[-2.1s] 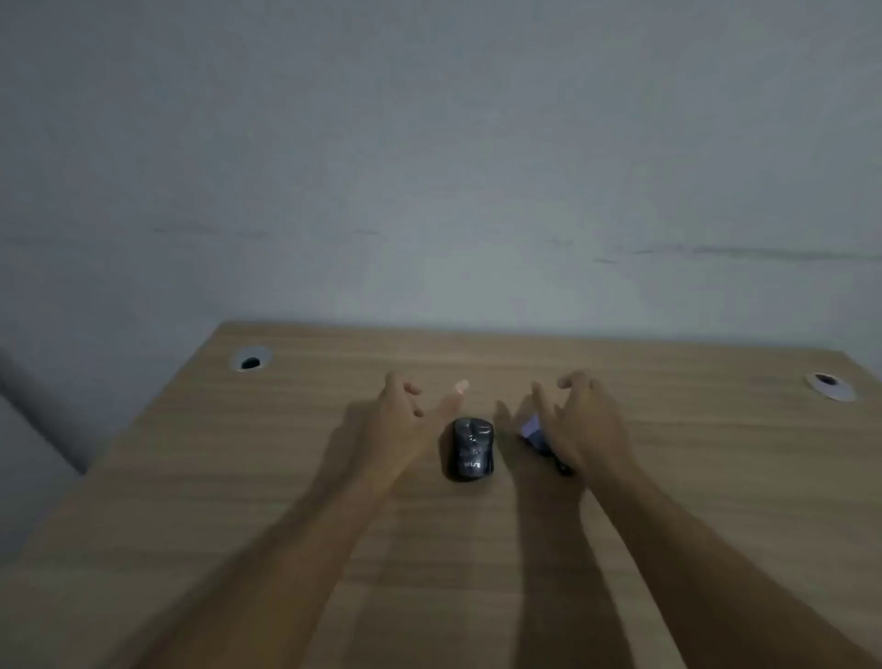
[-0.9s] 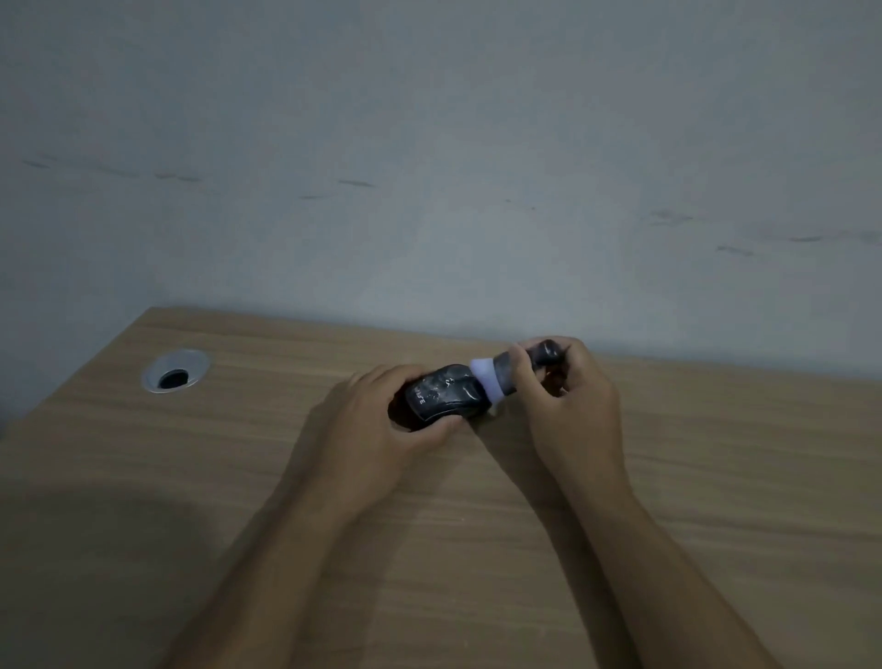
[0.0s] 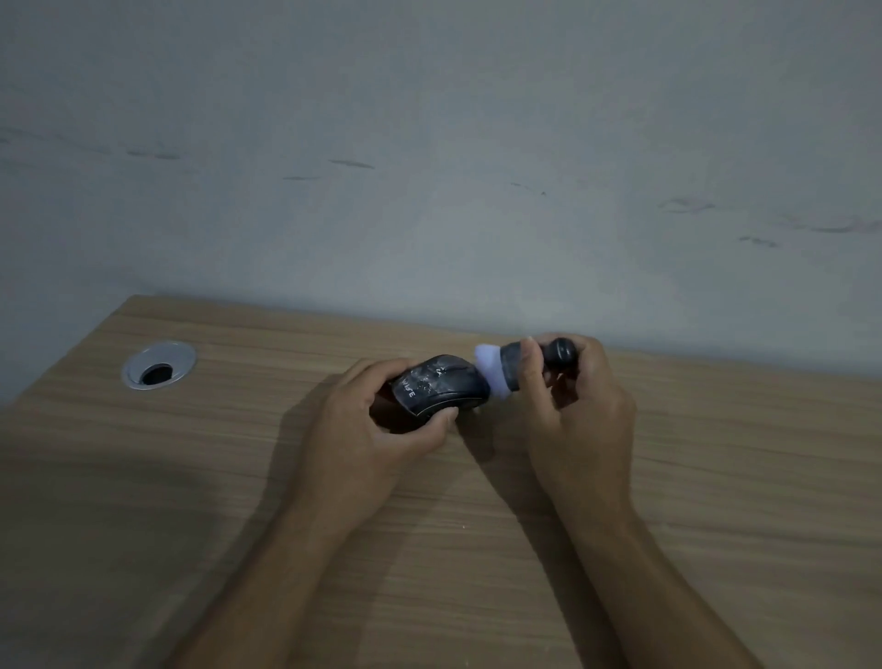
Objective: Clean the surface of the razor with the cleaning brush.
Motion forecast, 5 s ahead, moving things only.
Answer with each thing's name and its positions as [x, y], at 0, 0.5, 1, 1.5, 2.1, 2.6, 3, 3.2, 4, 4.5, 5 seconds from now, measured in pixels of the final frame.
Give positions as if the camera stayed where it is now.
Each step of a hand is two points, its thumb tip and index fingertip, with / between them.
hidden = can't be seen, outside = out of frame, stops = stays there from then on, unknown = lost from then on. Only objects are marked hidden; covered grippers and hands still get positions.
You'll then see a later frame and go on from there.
black computer mouse: [440, 386] [439, 388] [441, 393] [442, 388] [436, 402] [431, 400] [410, 403] [418, 404] [420, 413] [426, 398] [399, 387]
black brush with lavender bristles: [522, 363] [510, 357] [499, 363] [520, 361] [509, 366] [508, 381] [450, 411] [473, 397] [436, 384] [476, 374] [475, 381]
left hand: [451, 414]/[428, 370] [448, 421]/[429, 366] [449, 425]/[434, 368] [448, 421]/[431, 364] [451, 435]/[419, 379] [444, 434]/[416, 380] [419, 437]/[395, 379] [426, 439]/[398, 384] [434, 444]/[412, 382] [431, 432]/[403, 372] [425, 420]/[391, 371]
right hand: [534, 348]/[539, 360] [528, 342]/[529, 354] [512, 345]/[516, 349] [530, 342]/[536, 356] [519, 354]/[526, 369] [508, 368]/[523, 389] [449, 410]/[470, 416] [473, 394]/[492, 406] [432, 402]/[443, 389] [477, 386]/[491, 386] [483, 390]/[479, 373]

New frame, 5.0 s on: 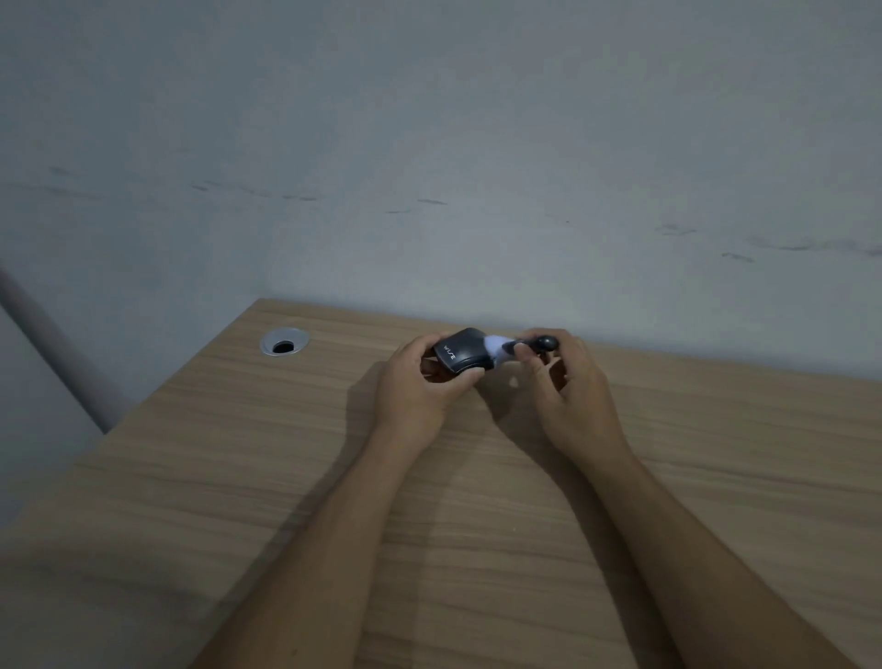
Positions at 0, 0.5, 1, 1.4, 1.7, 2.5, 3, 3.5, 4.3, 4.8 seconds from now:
black computer mouse: [463, 350] [465, 353] [474, 365] [474, 362] [477, 359] [471, 364] [478, 357] [473, 333] [495, 345] [482, 342]
black brush with lavender bristles: [518, 348] [516, 352] [494, 346] [505, 346] [530, 345] [497, 358] [498, 343] [517, 347] [551, 338] [553, 339]
left hand: [482, 371]/[456, 341] [485, 377]/[458, 337] [457, 386]/[475, 333] [461, 387]/[476, 333] [469, 390]/[479, 333] [484, 387]/[474, 348] [493, 378]/[482, 344] [488, 357]/[463, 318] [495, 381]/[488, 326] [475, 369]/[480, 326]
right hand: [524, 351]/[521, 341] [523, 352]/[518, 346] [504, 345]/[500, 339] [516, 343]/[508, 343] [538, 335]/[532, 350] [511, 346]/[506, 363] [506, 350]/[499, 336] [524, 350]/[520, 346] [564, 333]/[556, 344] [563, 332]/[551, 352]

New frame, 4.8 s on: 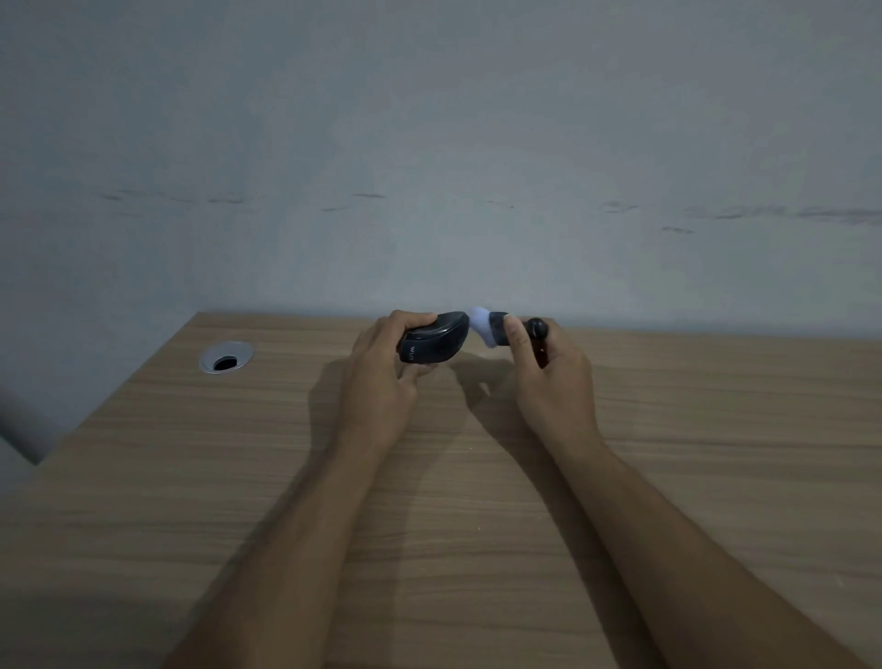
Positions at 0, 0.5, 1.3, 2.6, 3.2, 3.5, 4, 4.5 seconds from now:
black brush with lavender bristles: [506, 328] [513, 333] [469, 341] [483, 350] [467, 339] [489, 340] [450, 346] [445, 343]
left hand: [430, 366]/[430, 322] [407, 378]/[446, 332] [438, 374]/[432, 317] [452, 351]/[421, 328] [448, 352]/[416, 334] [446, 352]/[415, 332] [430, 375]/[419, 323] [435, 369]/[431, 322]
right hand: [515, 320]/[505, 342] [525, 320]/[513, 343] [482, 336]/[474, 355] [487, 339]/[482, 350] [476, 334]/[471, 330] [496, 334]/[488, 334] [458, 345]/[464, 343] [449, 348]/[453, 331]

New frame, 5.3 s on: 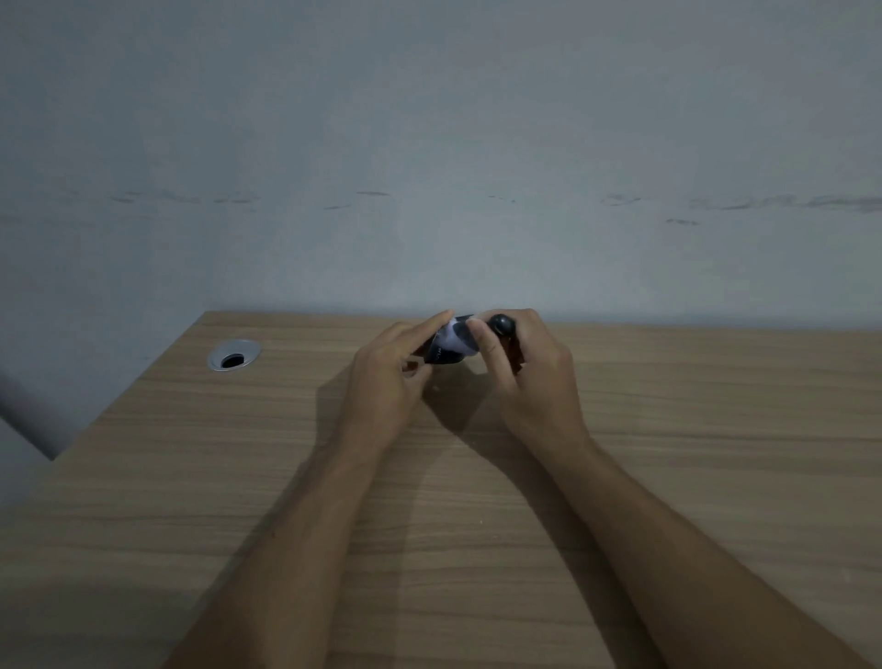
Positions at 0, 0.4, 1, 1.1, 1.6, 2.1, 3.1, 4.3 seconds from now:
black computer mouse: [448, 343] [455, 343] [447, 330] [439, 329] [439, 329] [432, 314] [433, 325] [436, 340]
black brush with lavender bristles: [475, 331] [508, 325] [504, 325] [497, 320] [496, 317] [443, 348] [490, 324] [487, 328]
left hand: [428, 370]/[443, 308] [451, 370]/[452, 310] [449, 354]/[423, 324] [443, 346]/[420, 331] [430, 331]/[435, 347] [403, 316]/[424, 352] [443, 348]/[427, 331] [433, 370]/[435, 319]
right hand: [481, 323]/[485, 324] [514, 317]/[513, 317] [516, 318]/[509, 321] [512, 319]/[503, 320] [508, 322]/[498, 315] [454, 354]/[444, 347] [494, 327]/[491, 328] [486, 332]/[490, 328]

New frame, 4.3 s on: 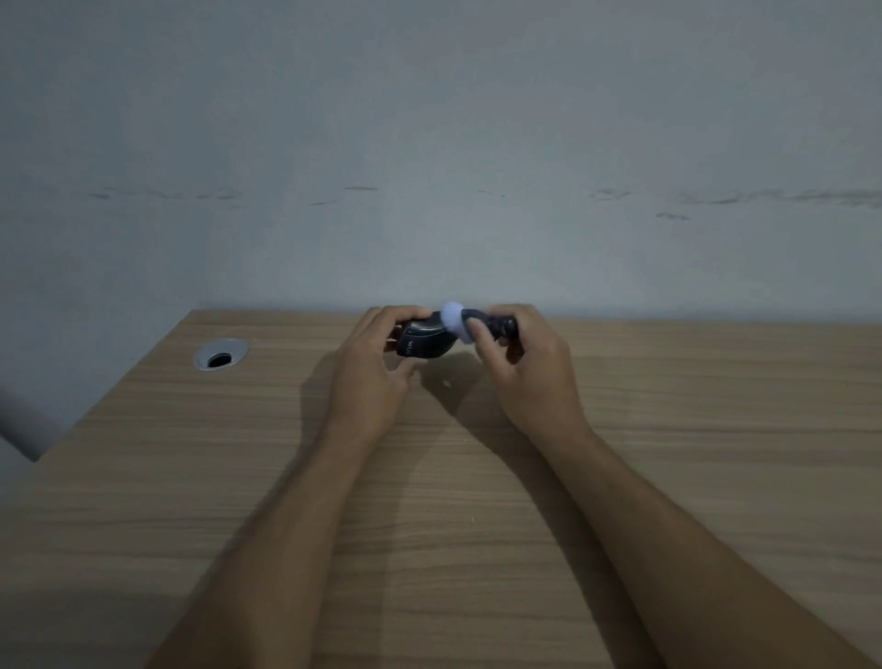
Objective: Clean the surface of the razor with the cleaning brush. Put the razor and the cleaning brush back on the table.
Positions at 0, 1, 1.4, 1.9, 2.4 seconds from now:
black computer mouse: [426, 337] [440, 333] [437, 331] [437, 344] [435, 355]
black brush with lavender bristles: [477, 324] [490, 323] [445, 343] [502, 333] [492, 355]
left hand: [423, 367]/[424, 316] [444, 360]/[431, 306] [426, 373]/[429, 337] [452, 361]/[422, 332] [454, 340]/[413, 360]
right hand: [476, 328]/[480, 325] [496, 319]/[491, 321] [452, 331]/[455, 351] [495, 336]/[490, 321] [466, 367]/[468, 337]

